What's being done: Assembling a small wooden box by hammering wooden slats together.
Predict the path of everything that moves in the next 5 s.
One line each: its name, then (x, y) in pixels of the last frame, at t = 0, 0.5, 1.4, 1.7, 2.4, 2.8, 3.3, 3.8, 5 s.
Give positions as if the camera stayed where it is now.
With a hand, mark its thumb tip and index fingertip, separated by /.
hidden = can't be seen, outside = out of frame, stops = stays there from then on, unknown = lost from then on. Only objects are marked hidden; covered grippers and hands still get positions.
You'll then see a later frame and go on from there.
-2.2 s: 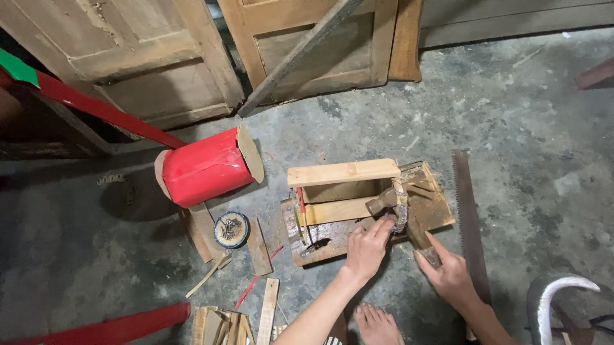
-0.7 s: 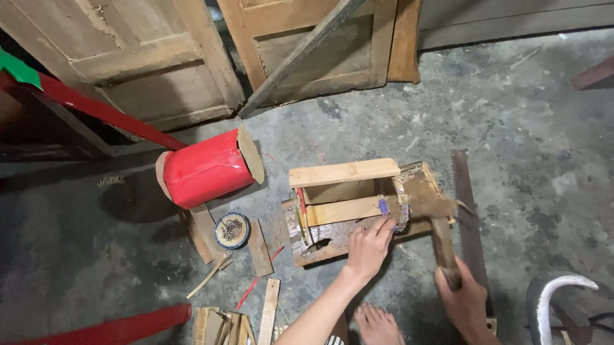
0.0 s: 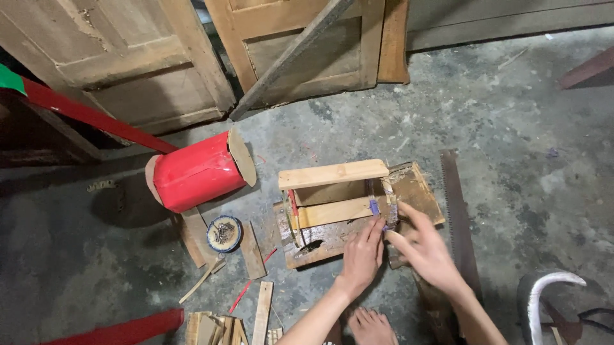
wooden slat box frame with end hoops: (336, 196) (342, 192) (348, 199) (342, 200) (338, 200) (346, 196) (349, 199) (350, 200) (356, 196)
left hand: (382, 241)/(382, 219) (295, 243)/(291, 238) (308, 223)/(299, 215) (305, 225)/(297, 216) (304, 222)/(294, 212) (312, 224)/(300, 214) (309, 223)/(303, 217) (307, 223)/(300, 212) (312, 230)/(301, 219)
right hand: (399, 239)/(404, 211) (392, 216)/(383, 212) (380, 218)/(381, 209) (379, 221)/(384, 207) (386, 213)/(389, 203) (385, 212)/(389, 202) (379, 218)/(387, 205) (381, 220)/(387, 202) (323, 238)/(313, 230)

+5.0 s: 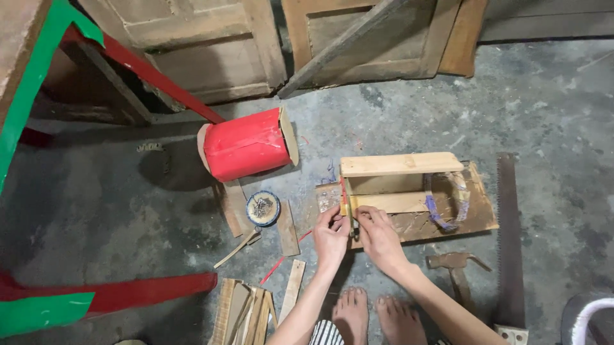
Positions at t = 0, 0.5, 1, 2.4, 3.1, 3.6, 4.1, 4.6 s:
left hand: (350, 218)/(339, 206) (352, 218)/(341, 206) (352, 220)/(341, 207) (263, 213)/(266, 209) (267, 212)/(271, 206) (263, 212)/(266, 206) (259, 211)/(265, 207) (265, 206)/(263, 203)

